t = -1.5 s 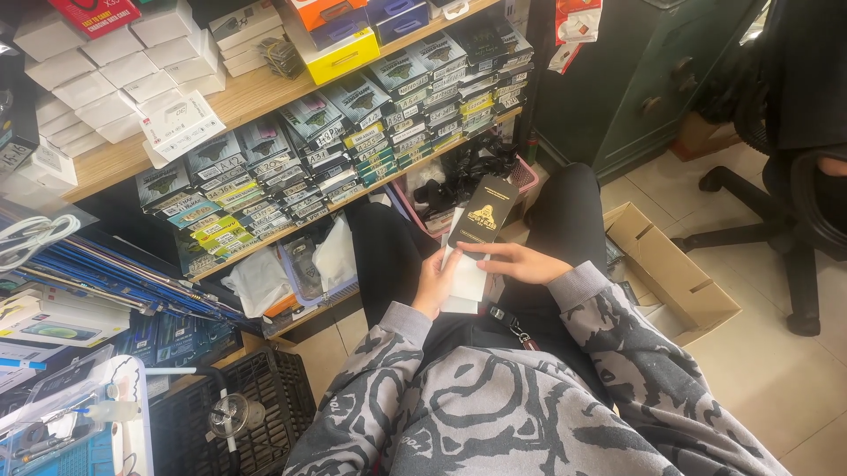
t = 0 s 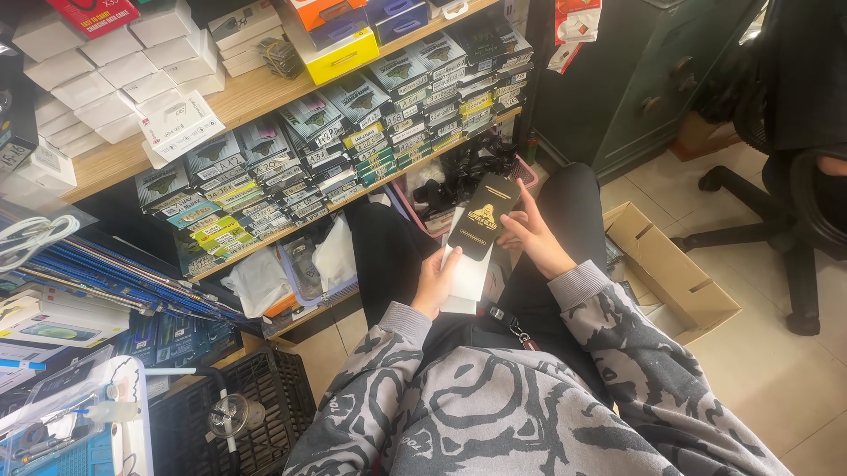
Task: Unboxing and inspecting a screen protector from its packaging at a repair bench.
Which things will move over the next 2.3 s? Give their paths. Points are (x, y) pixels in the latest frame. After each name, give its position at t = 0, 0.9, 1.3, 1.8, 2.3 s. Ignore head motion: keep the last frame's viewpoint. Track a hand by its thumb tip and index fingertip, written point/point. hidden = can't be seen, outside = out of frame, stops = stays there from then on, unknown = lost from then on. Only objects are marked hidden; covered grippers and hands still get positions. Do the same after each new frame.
right hand: (502, 216)/(517, 179) (478, 261)/(460, 256) (502, 218)/(505, 188) (473, 267)/(456, 243) (502, 213)/(511, 179)

